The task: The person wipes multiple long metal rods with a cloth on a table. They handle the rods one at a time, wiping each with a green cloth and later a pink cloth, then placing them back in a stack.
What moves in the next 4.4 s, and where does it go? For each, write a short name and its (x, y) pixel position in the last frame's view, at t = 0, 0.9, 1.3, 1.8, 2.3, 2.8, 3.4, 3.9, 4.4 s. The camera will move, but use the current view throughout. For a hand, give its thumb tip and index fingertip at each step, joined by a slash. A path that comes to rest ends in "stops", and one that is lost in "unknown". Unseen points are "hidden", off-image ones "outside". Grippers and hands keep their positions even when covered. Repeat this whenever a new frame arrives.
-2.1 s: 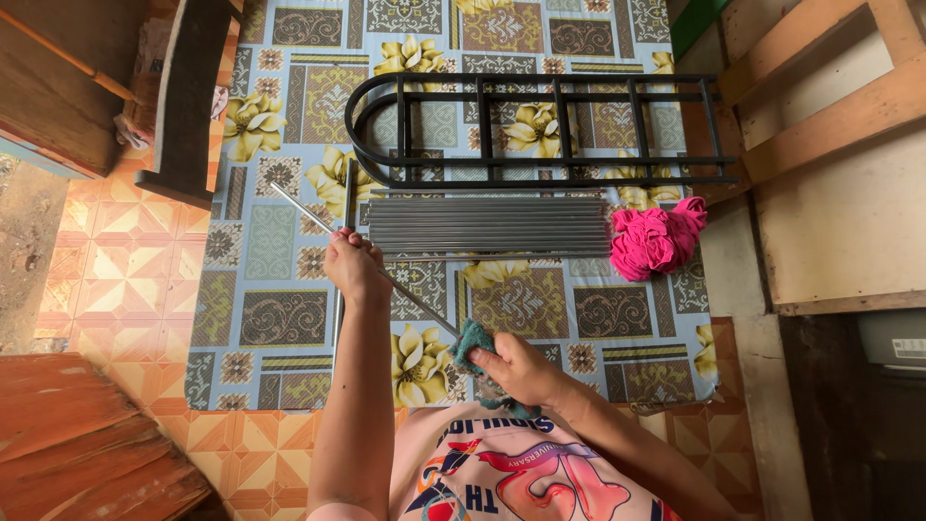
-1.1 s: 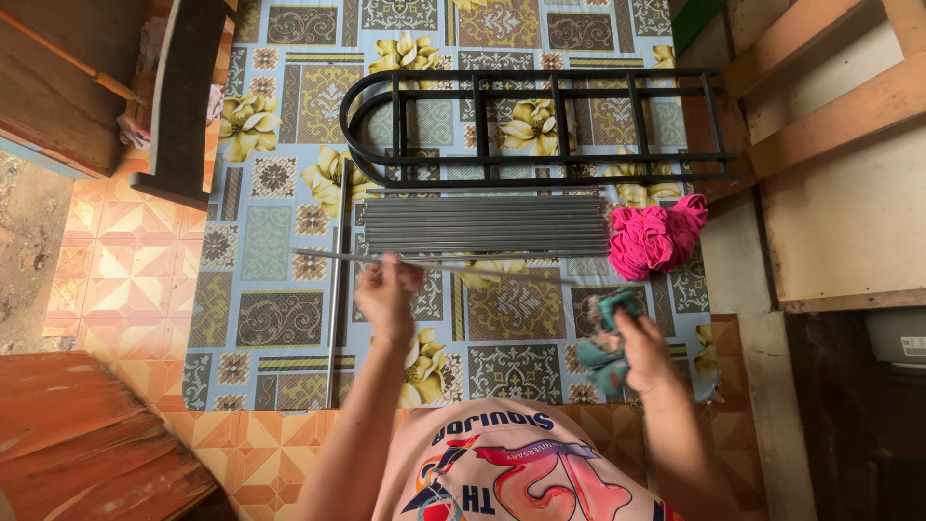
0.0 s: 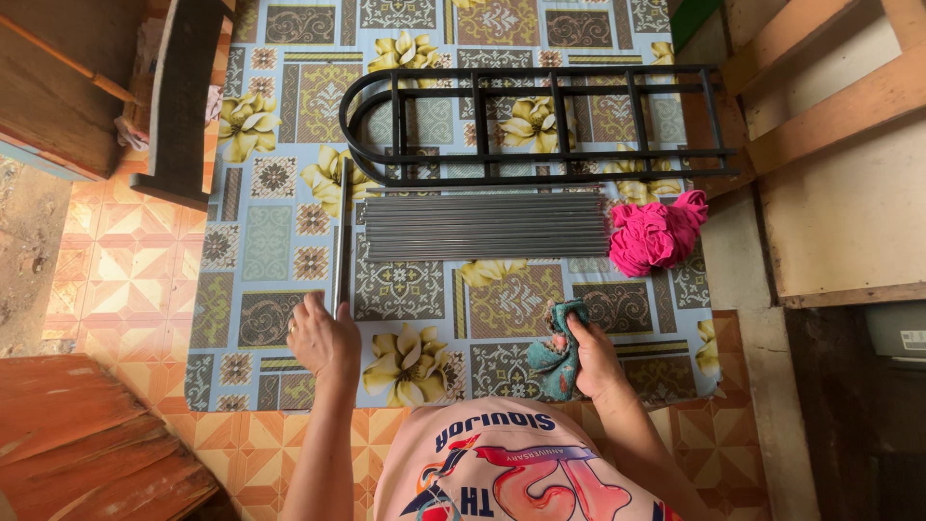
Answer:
green cloth: (558, 352) (486, 287) (505, 295) (560, 259) (634, 248) (484, 287) (554, 267) (643, 241) (476, 283)
long metal rod: (340, 276) (511, 222) (531, 259) (527, 301) (457, 271) (509, 215) (529, 295) (441, 340) (450, 211)
left hand: (345, 304)/(324, 297) (470, 314)/(466, 304) (479, 340)/(474, 330) (445, 379)/(452, 388) (399, 370)/(408, 371) (472, 319)/(473, 307) (452, 378)/(458, 372) (402, 394)/(410, 390) (479, 325)/(477, 318)
right hand: (571, 314)/(557, 313) (484, 293)/(471, 279) (525, 260)/(510, 258) (593, 230)/(580, 226) (682, 211)/(654, 207) (481, 295)/(467, 282) (584, 236)/(573, 223) (685, 214)/(669, 212) (474, 277)/(453, 273)

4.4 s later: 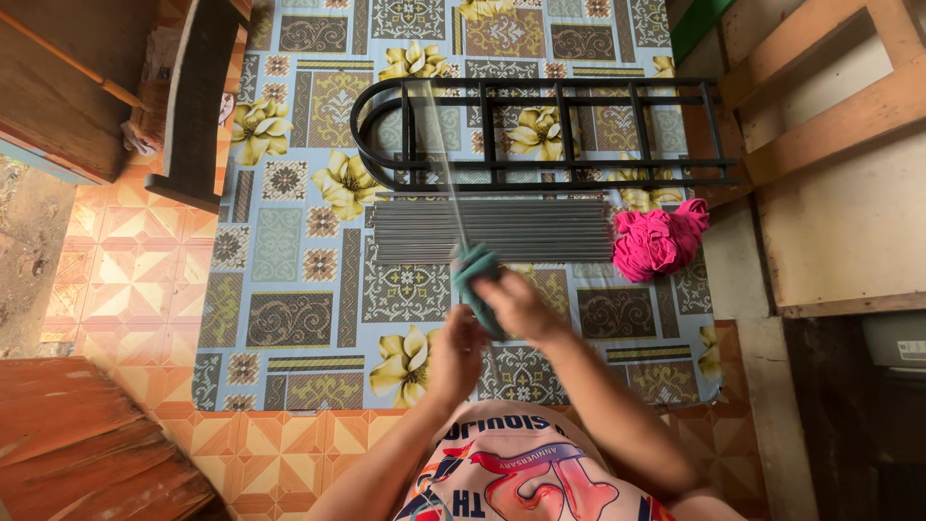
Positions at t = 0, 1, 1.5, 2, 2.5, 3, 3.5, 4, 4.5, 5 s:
green cloth: (477, 284) (471, 351) (552, 349) (603, 322) (608, 330) stops
long metal rod: (454, 211) (393, 262) (340, 254) (460, 264) (481, 266) (491, 263) hidden hidden hidden hidden
left hand: (481, 325)/(479, 318) (357, 226)/(366, 229) (285, 233)/(297, 229) (411, 261)/(419, 266) (444, 265)/(442, 270) (450, 273)/(451, 271) (444, 261)/(426, 247) (413, 201)/(414, 179) (410, 177)/(408, 161) (434, 181)/(445, 163)
right hand: (477, 277)/(456, 273) (461, 342)/(455, 349) (543, 342)/(527, 334) (606, 330)/(615, 306) (568, 324)/(587, 284) (505, 241)/(503, 218) (494, 205)/(491, 184) (567, 254)/(570, 231) (614, 257)/(627, 231) (540, 257)/(534, 246)

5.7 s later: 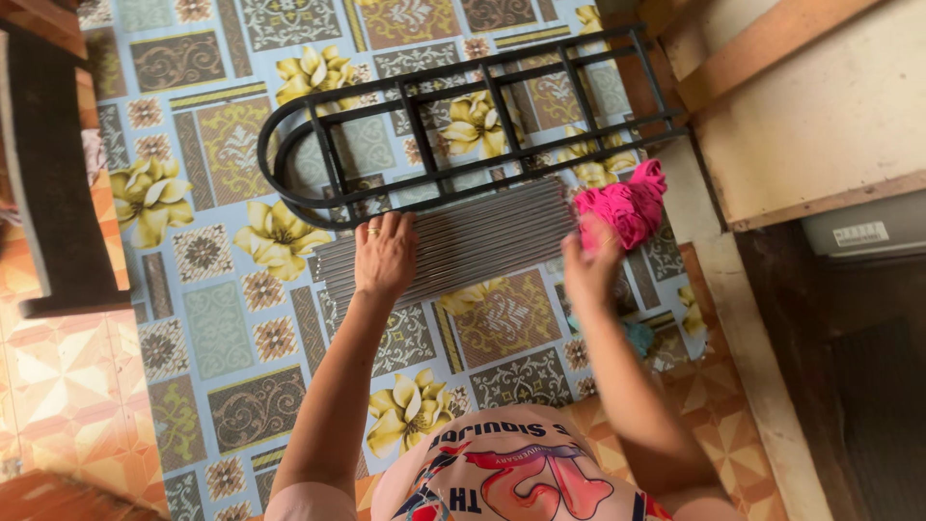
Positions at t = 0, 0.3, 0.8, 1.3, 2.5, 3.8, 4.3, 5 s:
green cloth: (625, 336) (625, 336) (657, 329) (655, 346) stops
pink cloth: (622, 208) (622, 208) (622, 208) (614, 206) (577, 187) (595, 250) (616, 234) (649, 252)
long metal rod: hidden hidden hidden hidden (567, 293) (265, 384) (284, 367) (284, 367)
left hand: (412, 234)/(409, 213) (403, 226)/(403, 217) (399, 218)/(403, 215) (394, 220)/(395, 213) (531, 380)/(525, 368) (277, 417)/(269, 415) (345, 316)/(338, 306) (373, 242)/(373, 241)
right hand: (567, 239)/(584, 217) (586, 310)/(593, 266) (628, 301)/(648, 259) (616, 238)/(633, 196) (620, 181)/(614, 177) (596, 284)/(607, 248) (595, 261)/(653, 209) (693, 249)/(676, 219)

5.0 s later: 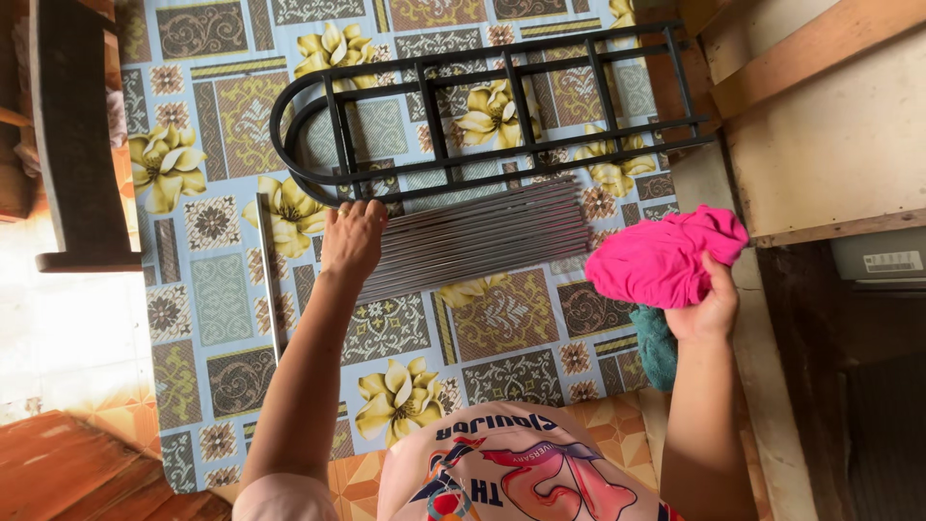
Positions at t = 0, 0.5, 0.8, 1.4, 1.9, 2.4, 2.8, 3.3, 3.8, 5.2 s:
pink cloth: (666, 258) (647, 277) (512, 262) (605, 187) (688, 182) (493, 287) (435, 356) (492, 384) (560, 338) (528, 263)
long metal rod: hidden (462, 136) (583, 150) (575, 264) (539, 289) (471, 210) (367, 285) (201, 289) (248, 339) (266, 345)
left hand: (378, 222)/(379, 220) (436, 267)/(445, 243) (504, 290)/(503, 266) (483, 371)/(481, 361) (458, 402)/(467, 385) (468, 333)/(479, 331) (371, 239)/(383, 248) (194, 276)/(211, 253) (252, 308)/(244, 296) (505, 311)/(512, 294)
right hand: (711, 255)/(695, 223) (707, 274)/(684, 230) (518, 288)/(532, 241) (621, 184)/(640, 162) (708, 178)/(700, 158) (494, 295)/(498, 255) (430, 368)/(429, 322) (489, 400)/(475, 366) (561, 347)/(560, 309) (533, 281)/(536, 251)

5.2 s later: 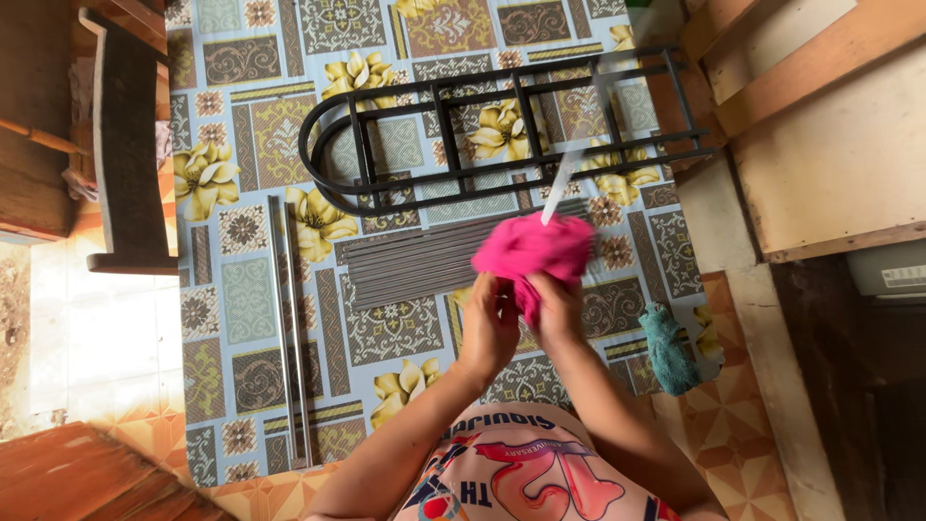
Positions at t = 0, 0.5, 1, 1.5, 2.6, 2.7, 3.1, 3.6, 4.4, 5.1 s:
pink cloth: (532, 256) (573, 226) (699, 174) (477, 261) (490, 368) (512, 362) (551, 328) (579, 321) (579, 316) (503, 258)
long metal rod: (556, 195) (566, 243) (530, 312) (458, 207) (233, 242) (227, 270) (254, 340) (275, 342) stops
long metal rod: hidden hidden hidden hidden hidden hidden hidden hidden (476, 207) (529, 209)
left hand: (510, 300)/(516, 283) (500, 335)/(506, 322) (441, 405)/(456, 384) (496, 314)/(490, 304) (242, 238)/(259, 223) (229, 260)/(238, 246) (257, 319)/(250, 304) (306, 277)/(304, 264) (417, 246)/(415, 249) (485, 313)/(483, 306)
right hand: (536, 272)/(540, 246) (574, 223)/(583, 199) (708, 173)/(699, 150) (479, 278)/(480, 256) (494, 384)/(476, 337) (515, 375)/(500, 325) (554, 339)/(548, 302) (582, 325)/(580, 292) (596, 318)/(593, 288) (508, 261)/(515, 240)

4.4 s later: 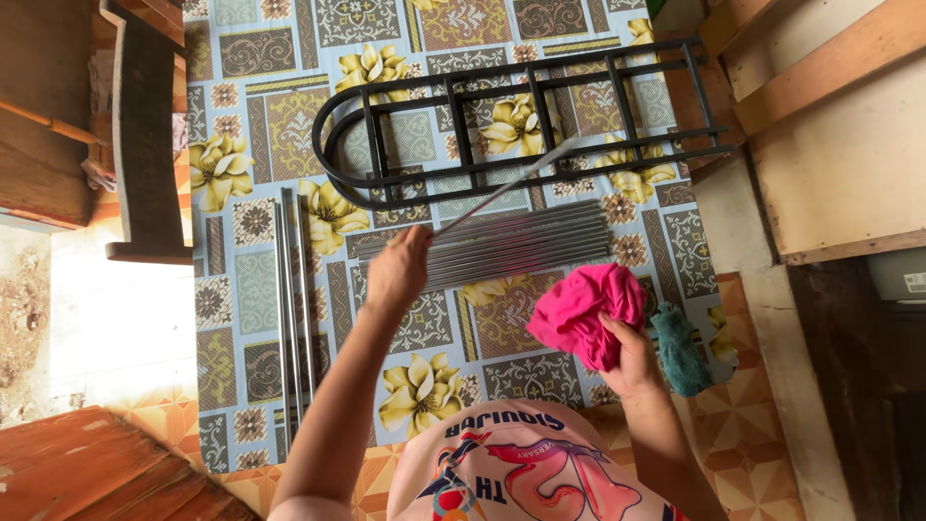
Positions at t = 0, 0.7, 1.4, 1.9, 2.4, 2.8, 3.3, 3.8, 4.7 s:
pink cloth: (587, 313) (511, 253) (680, 182) (488, 260) (468, 306) (475, 335) (560, 348) (583, 308) (580, 317)
long metal rod: (485, 201) (538, 204) (508, 319) (473, 204) (443, 262) (410, 250) (229, 256) (257, 326) (270, 329)
left hand: (424, 240)/(423, 243) (492, 308)/(490, 301) (440, 397)/(448, 379) (499, 319)/(500, 311) (420, 239)/(442, 242) (384, 227)/(400, 229) (248, 267)/(242, 245) (255, 314)/(257, 311) (398, 243)/(402, 227)
right hand: (605, 315)/(602, 285) (516, 256)/(524, 235) (683, 185)/(687, 162) (495, 265)/(491, 242) (466, 311)/(454, 277) (480, 348)/(468, 299) (568, 363)/(551, 314) (590, 311)/(583, 281) (594, 321)/(592, 293)

